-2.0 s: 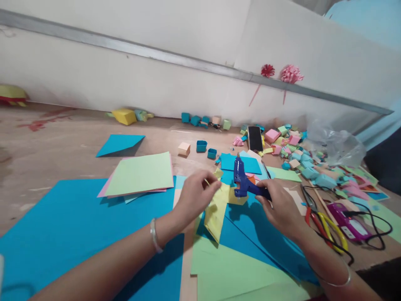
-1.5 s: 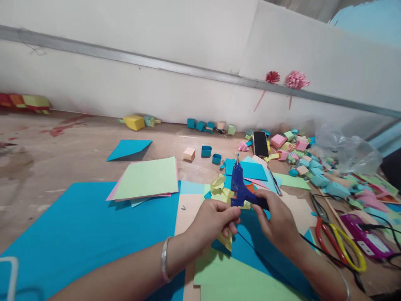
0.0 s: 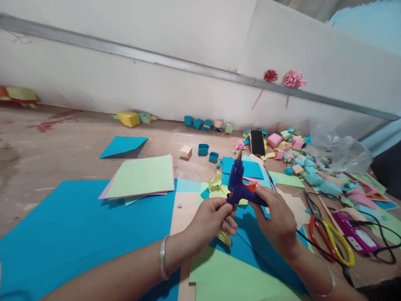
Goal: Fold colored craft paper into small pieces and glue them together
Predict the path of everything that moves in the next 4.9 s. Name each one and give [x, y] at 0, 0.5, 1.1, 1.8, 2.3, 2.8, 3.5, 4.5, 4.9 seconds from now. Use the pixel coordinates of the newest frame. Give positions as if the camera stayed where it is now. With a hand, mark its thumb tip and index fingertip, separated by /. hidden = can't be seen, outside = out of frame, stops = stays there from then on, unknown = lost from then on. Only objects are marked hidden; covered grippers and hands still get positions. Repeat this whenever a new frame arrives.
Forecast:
blue hot glue gun: [238, 186] [239, 184] [240, 185] [239, 185] [239, 186] [240, 187] [236, 186] [247, 179] [245, 181]
left hand: [235, 204]/[235, 215] [236, 204]/[238, 215] [235, 206]/[240, 213] [237, 206]/[238, 220] [239, 208]/[240, 221] [239, 210]/[241, 222] [233, 208]/[236, 215] [260, 262]/[248, 288] [263, 269]/[253, 288]

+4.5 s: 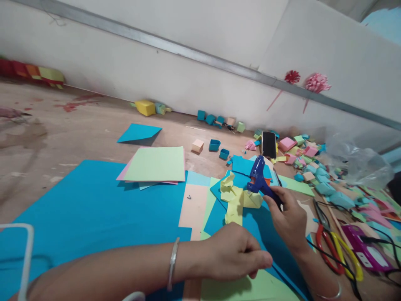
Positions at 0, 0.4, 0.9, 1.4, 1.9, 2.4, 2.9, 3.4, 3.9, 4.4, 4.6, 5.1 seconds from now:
blue hot glue gun: [258, 178] [256, 180] [253, 181] [256, 181] [250, 172] [226, 156] [228, 158] [228, 160] [229, 159] [232, 157] [229, 159] [229, 160]
left hand: [268, 259]/[255, 282] [272, 267]/[259, 283] outside [257, 251]/[252, 216] [248, 235]/[241, 192] [229, 204]/[219, 174] [228, 205]/[217, 177] [228, 208]/[217, 178] [226, 204]/[219, 176] [231, 181]/[225, 187] [228, 173]/[224, 184] [227, 175]/[222, 187]
right hand: [267, 196]/[271, 188] [265, 198]/[269, 189] [263, 199]/[266, 191] [266, 198]/[270, 191] [261, 188]/[263, 180] [234, 170]/[235, 164] [236, 172]/[237, 166] [236, 173]/[236, 167] [237, 173]/[238, 167] [240, 171]/[242, 165] [238, 172]/[240, 166] [238, 173]/[240, 167]

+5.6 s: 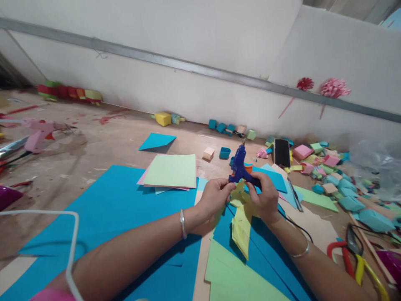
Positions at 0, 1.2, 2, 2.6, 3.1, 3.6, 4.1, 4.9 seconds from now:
blue hot glue gun: [239, 168] [236, 167] [238, 162] [259, 151] [252, 159] [250, 158] [251, 158] [248, 161]
translucent glue stick: hidden hidden [234, 178] [246, 182] [235, 171] [239, 174] [238, 175] [236, 179]
left hand: [237, 184]/[232, 197] [235, 179]/[230, 188] [236, 178]/[235, 184] [248, 190]/[246, 199] [238, 178]/[238, 187] [241, 181]/[239, 192] [239, 182]/[239, 193] [237, 183]/[233, 195]
right hand: [249, 182]/[250, 176] [246, 180]/[246, 176] [248, 175]/[247, 171] [264, 166]/[265, 162] [257, 172]/[258, 166] [256, 173]/[259, 169] [257, 174]/[260, 169] [256, 177]/[258, 172]

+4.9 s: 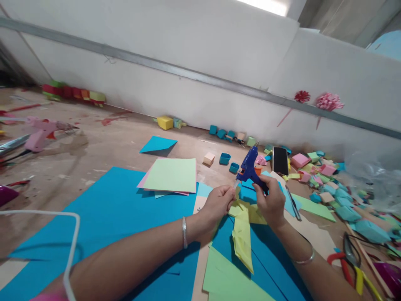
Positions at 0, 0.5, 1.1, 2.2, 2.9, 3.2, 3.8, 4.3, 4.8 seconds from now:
blue hot glue gun: [249, 168] [247, 169] [244, 173] [241, 173] [240, 174] [240, 174] [246, 170] [244, 172] [243, 172]
left hand: [238, 189]/[234, 201] [238, 186]/[234, 198] [240, 190]/[226, 191] [236, 189]/[232, 200] [236, 188]/[230, 199] [236, 189]/[230, 199] [224, 177]/[232, 186] [237, 191]/[239, 188] [233, 184]/[237, 190]
right hand: [256, 183]/[259, 178] [252, 187]/[255, 181] [250, 188]/[253, 183] [249, 189]/[252, 184] [249, 190]/[251, 184] [248, 190]/[251, 186] [252, 186]/[255, 181] [250, 187]/[253, 182] [249, 187]/[252, 182]

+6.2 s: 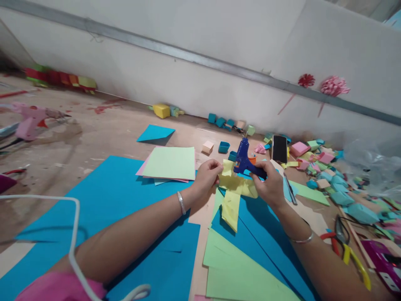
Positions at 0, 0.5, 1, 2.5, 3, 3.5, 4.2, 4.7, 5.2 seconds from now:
blue hot glue gun: [243, 160] [244, 160] [243, 160] [254, 153] [255, 153] [254, 155] [237, 166] stops
folded yellow paper piece: [233, 192] [233, 195] [233, 195] [232, 197] [232, 198] [229, 200] [224, 208] stops
left hand: [223, 168]/[221, 170] [223, 171]/[222, 173] [223, 172]/[223, 174] [225, 173]/[224, 175] [225, 174]/[224, 175] [227, 178]/[226, 173] [234, 173]/[236, 182] [235, 174]/[235, 185] [233, 174]/[233, 186]
right hand: [253, 173]/[255, 168] [253, 173]/[255, 167] [255, 172]/[253, 169] [257, 173]/[259, 161] [260, 178]/[259, 161] [256, 169]/[258, 163] [241, 176]/[240, 173] [240, 177]/[239, 174] [239, 178]/[238, 167]

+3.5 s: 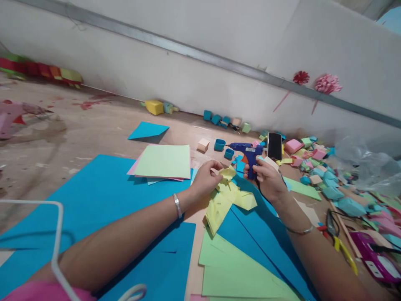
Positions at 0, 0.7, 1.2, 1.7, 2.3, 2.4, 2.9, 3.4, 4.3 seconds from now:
blue hot glue gun: [250, 153] [233, 164] [233, 163] [233, 163] [229, 165] stops
folded yellow paper piece: [225, 198] [220, 206] [219, 206] [220, 206] [219, 210] [218, 210] [226, 199] stops
left hand: [223, 177]/[222, 171] [230, 171]/[231, 180] [230, 172]/[231, 183] [229, 172]/[229, 184] [238, 179]/[238, 177] [238, 179]/[236, 178] [236, 181]/[230, 184] [233, 181]/[228, 183] [232, 181]/[229, 180]
right hand: [252, 166]/[254, 161] [237, 174]/[236, 171] [236, 175]/[235, 172] [235, 176]/[234, 165] [229, 185]/[230, 168] [228, 186]/[229, 167] [240, 182]/[245, 190] [239, 181]/[238, 190] [237, 182]/[235, 191]

